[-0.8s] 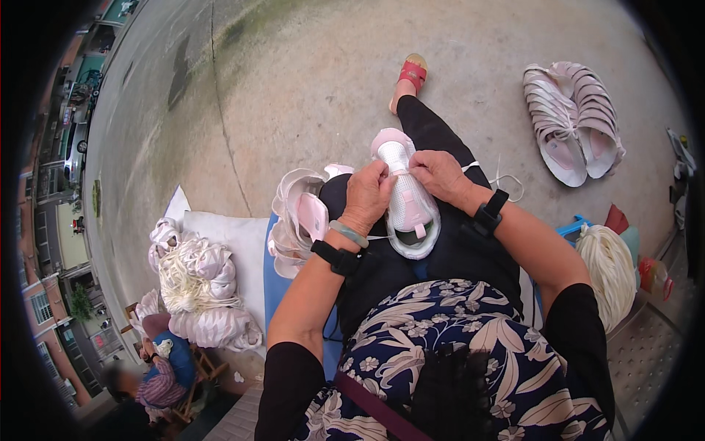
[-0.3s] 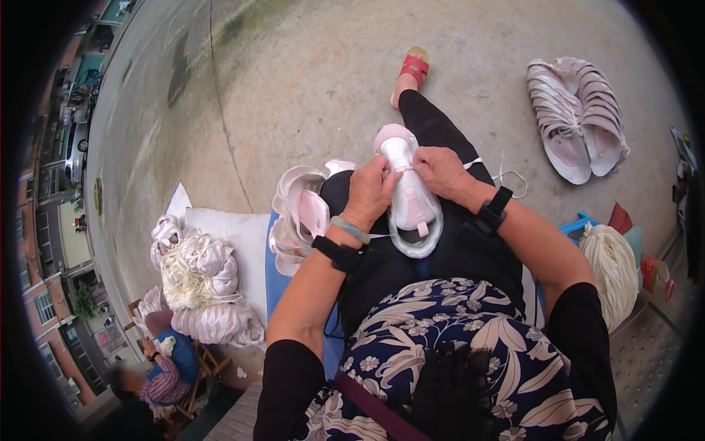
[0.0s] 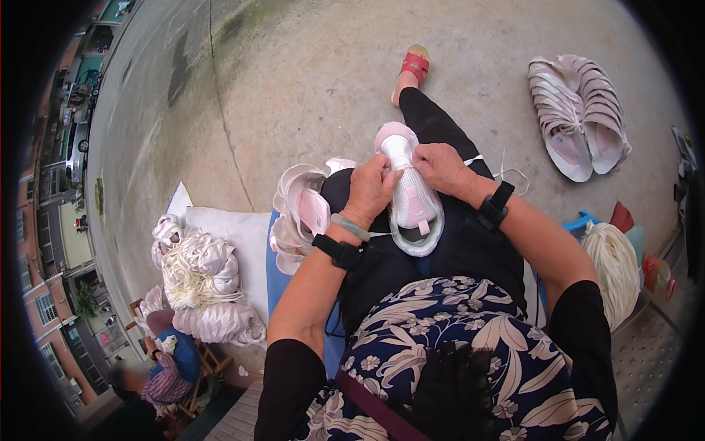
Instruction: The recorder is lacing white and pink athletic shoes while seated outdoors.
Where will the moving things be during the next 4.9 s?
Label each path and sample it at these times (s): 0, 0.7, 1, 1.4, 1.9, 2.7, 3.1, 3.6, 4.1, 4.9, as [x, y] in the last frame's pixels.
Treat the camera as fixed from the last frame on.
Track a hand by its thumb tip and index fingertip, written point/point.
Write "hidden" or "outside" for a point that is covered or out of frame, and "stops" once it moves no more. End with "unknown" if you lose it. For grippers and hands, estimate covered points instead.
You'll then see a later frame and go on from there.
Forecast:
left hand: [399, 173]/[389, 168] [400, 171]/[391, 171] [401, 169]/[391, 171] [404, 170]/[395, 171] [402, 174]/[392, 171] [397, 169]/[389, 164] [389, 163]/[384, 161] [315, 212]/[317, 202] [344, 185]/[343, 180] [367, 177]/[369, 172]
right hand: [417, 162]/[418, 162] [417, 163]/[418, 165] [416, 161]/[419, 163] [419, 162]/[418, 161] [411, 165]/[411, 164] [408, 166]/[408, 164] [417, 168]/[414, 159] [416, 194]/[416, 170] [415, 194]/[418, 172] [461, 148]/[468, 148]

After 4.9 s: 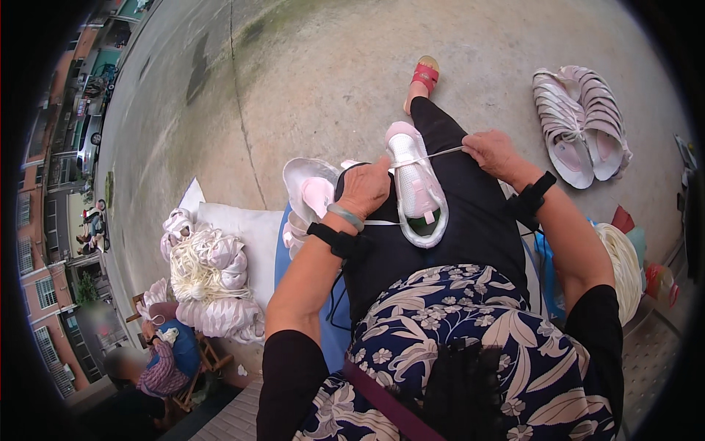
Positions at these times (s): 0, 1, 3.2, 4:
left hand: [380, 173]/[382, 169] [334, 172]/[334, 172] [223, 243]/[224, 253] [387, 190]/[386, 200]
right hand: [467, 149]/[473, 149] [523, 156]/[528, 155] [606, 127]/[610, 132] [452, 171]/[450, 173]

